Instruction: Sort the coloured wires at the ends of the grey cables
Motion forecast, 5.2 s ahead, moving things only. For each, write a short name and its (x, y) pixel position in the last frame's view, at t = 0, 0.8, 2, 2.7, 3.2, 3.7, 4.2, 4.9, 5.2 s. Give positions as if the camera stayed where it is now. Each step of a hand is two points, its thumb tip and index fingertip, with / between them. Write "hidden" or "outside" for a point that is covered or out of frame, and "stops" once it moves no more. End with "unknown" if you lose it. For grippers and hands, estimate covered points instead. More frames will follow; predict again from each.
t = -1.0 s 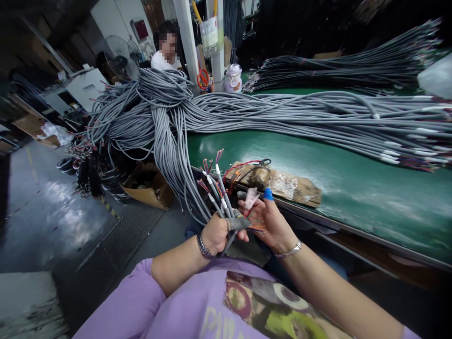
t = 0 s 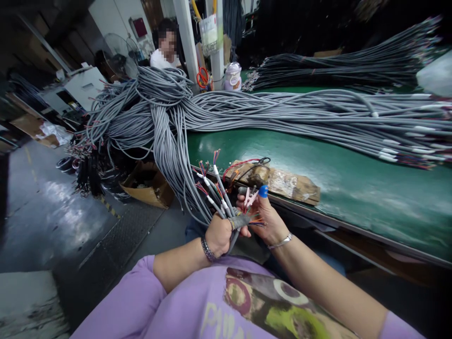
bunch of grey cables: (221, 202) (218, 205) (215, 205) (217, 205) (211, 205) (214, 204) (215, 205) (210, 209) (214, 210)
left hand: (251, 215)/(246, 228) (249, 213)/(243, 223) (246, 211)/(244, 223) (247, 213)/(247, 230) (243, 211)/(241, 224) (244, 209)/(244, 224) (245, 211)/(244, 225) (240, 214)/(239, 227) (244, 220)/(244, 233)
right hand: (261, 186)/(246, 194) (261, 189)/(246, 198) (261, 191)/(252, 201) (263, 188)/(248, 194) (259, 188)/(249, 196) (262, 187)/(241, 199) (261, 188)/(245, 196) (268, 202)/(245, 205) (242, 220)/(242, 221)

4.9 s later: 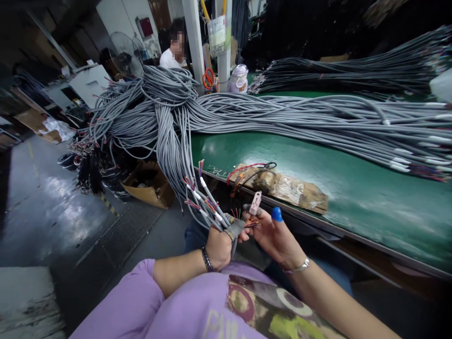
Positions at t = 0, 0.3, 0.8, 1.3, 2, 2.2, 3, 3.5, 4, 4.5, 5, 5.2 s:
bunch of grey cables: (213, 213) (217, 214) (218, 214) (217, 206) (221, 206) (221, 209) (223, 208) (225, 211) (219, 209) (220, 209) (211, 210) (214, 211)
grey cable with coloured wires: (241, 225) (242, 230) (243, 231) (245, 224) (247, 224) (246, 229) (246, 230) (242, 237) (241, 232) (241, 231) (237, 228) (236, 230)
left hand: (244, 219)/(242, 232) (247, 226)/(247, 239) (246, 228)/(248, 242) (250, 217)/(253, 234) (253, 218)/(253, 235) (252, 224)/(252, 240) (251, 225)/(252, 240) (254, 239)/(250, 244) (250, 228)/(248, 240) (247, 227)/(246, 239) (242, 221)/(242, 234) (242, 224)/(242, 238)
right hand: (274, 209)/(249, 211) (246, 225)/(246, 227) (245, 224)/(247, 230) (264, 200)/(250, 211) (269, 191)/(249, 202) (261, 207)/(247, 216) (259, 229)/(256, 225) (249, 222)/(246, 228) (244, 225)/(248, 231) (242, 221)/(247, 228) (239, 221)/(242, 223) (234, 221)/(241, 226)

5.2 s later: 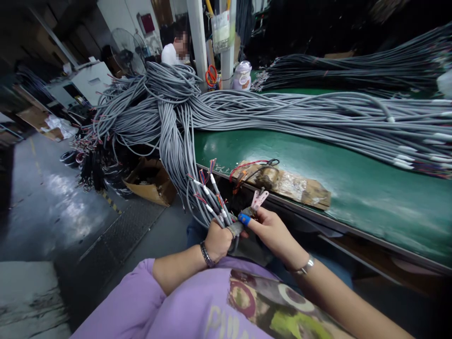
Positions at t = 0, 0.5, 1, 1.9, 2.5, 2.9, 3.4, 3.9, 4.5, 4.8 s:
bunch of grey cables: (217, 207) (214, 204) (226, 198) (225, 199) (219, 202) (231, 208) (220, 203) (229, 199) (228, 201) (224, 202)
grey cable with coloured wires: (239, 225) (239, 222) (251, 218) (250, 218) (245, 221) (249, 232) (246, 225) (252, 220) stops
left hand: (245, 220)/(245, 233) (245, 216)/(243, 230) (262, 212)/(254, 227) (258, 212)/(255, 227) (251, 216)/(251, 232) (259, 229)/(255, 239) (252, 220)/(251, 232) (262, 216)/(260, 226) (260, 220)/(258, 231) (255, 218)/(255, 230)
right hand: (238, 216)/(244, 222) (260, 206)/(258, 213) (265, 188)/(250, 201) (268, 189)/(250, 202) (275, 193)/(252, 203) (249, 223)/(252, 229) (267, 209)/(259, 218) (268, 192)/(256, 206) (272, 188)/(255, 197) (264, 192)/(256, 200)

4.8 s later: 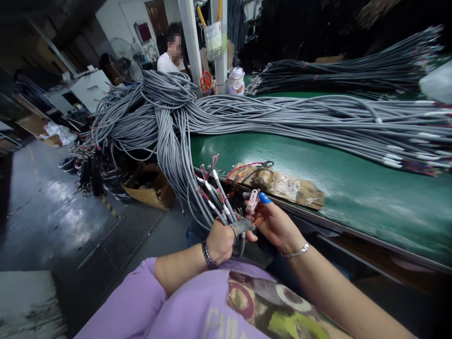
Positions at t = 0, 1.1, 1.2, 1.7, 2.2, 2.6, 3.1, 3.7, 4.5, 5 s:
bunch of grey cables: (220, 204) (225, 210) (232, 212) (222, 206) (216, 207) (210, 209) (220, 202) (225, 201) (217, 205) (220, 204)
grey cable with coloured wires: (246, 224) (246, 231) (247, 237) (243, 229) (239, 228) (237, 225) (244, 224) stops
left hand: (251, 220)/(251, 231) (254, 228)/(252, 241) (260, 236)/(256, 244) (248, 222)/(250, 236) (244, 222)/(245, 234) (241, 218)/(241, 230) (250, 220)/(249, 229) (254, 218)/(252, 227) (251, 217)/(251, 227) (253, 215)/(252, 230)
right hand: (259, 193)/(252, 202) (248, 223)/(249, 227) (244, 228)/(248, 231) (253, 224)/(252, 226) (241, 220)/(246, 226) (243, 218)/(249, 226) (262, 193)/(249, 204) (261, 192)/(251, 198) (263, 194)/(252, 204) (261, 191)/(246, 199)

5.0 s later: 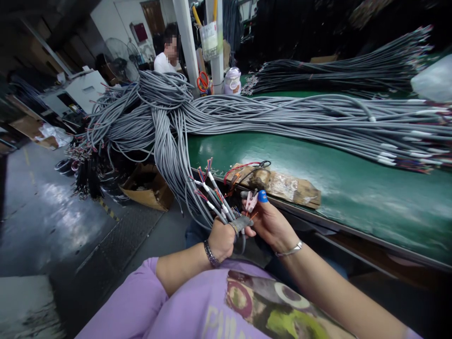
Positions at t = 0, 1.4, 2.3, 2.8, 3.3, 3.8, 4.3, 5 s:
bunch of grey cables: (218, 205) (215, 207) (223, 220) (240, 240) (189, 228) (160, 215) (201, 230) (183, 220)
grey cable with coloured wires: (244, 222) (242, 220) (242, 237) (252, 229) (268, 208) (244, 214) (196, 190) hidden
left hand: (251, 215)/(250, 231) (246, 211)/(248, 230) (250, 244)/(252, 242) (261, 281)/(262, 261) (216, 246)/(220, 246) (178, 214)/(183, 221) (240, 270)/(243, 249) (197, 218)/(211, 215)
right hand: (259, 191)/(244, 200) (262, 190)/(246, 199) (255, 230)/(249, 224) (248, 257)/(238, 249) (262, 250)/(252, 252) (269, 241)/(268, 252) (221, 231)/(219, 234) (217, 249)/(212, 244)

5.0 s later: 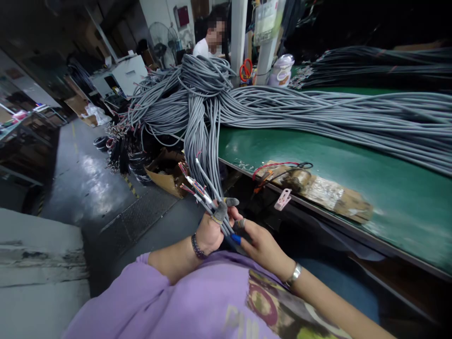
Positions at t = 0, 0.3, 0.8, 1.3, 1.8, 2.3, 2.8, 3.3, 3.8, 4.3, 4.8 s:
bunch of grey cables: (209, 202) (206, 204) (197, 196) (231, 198) (251, 206) (239, 201) (239, 203) (233, 198) (242, 203) (237, 199) (247, 195)
grey cable with coloured wires: (200, 200) (201, 211) (246, 205) (249, 220) (263, 231) (257, 223) (256, 224) (255, 216) (260, 224) (257, 219) (263, 221)
left hand: (225, 202)/(237, 204) (225, 218)/(229, 220) (212, 198)/(219, 195) (259, 215)/(253, 220) (274, 237)/(261, 234) (263, 219)/(258, 229) (265, 220)/(260, 232) (261, 209)/(257, 218) (268, 221)/(260, 230) (266, 214)/(258, 222) (273, 218)/(263, 221)
right hand: (236, 237)/(231, 232) (242, 237)/(244, 243) (248, 238)/(241, 241) (253, 243)/(247, 242) (265, 225)/(267, 229) (268, 218)/(266, 223) (267, 219)/(269, 226) (267, 223)/(266, 231) (269, 216)/(270, 223) (269, 218)/(271, 226) (289, 200)/(277, 209)

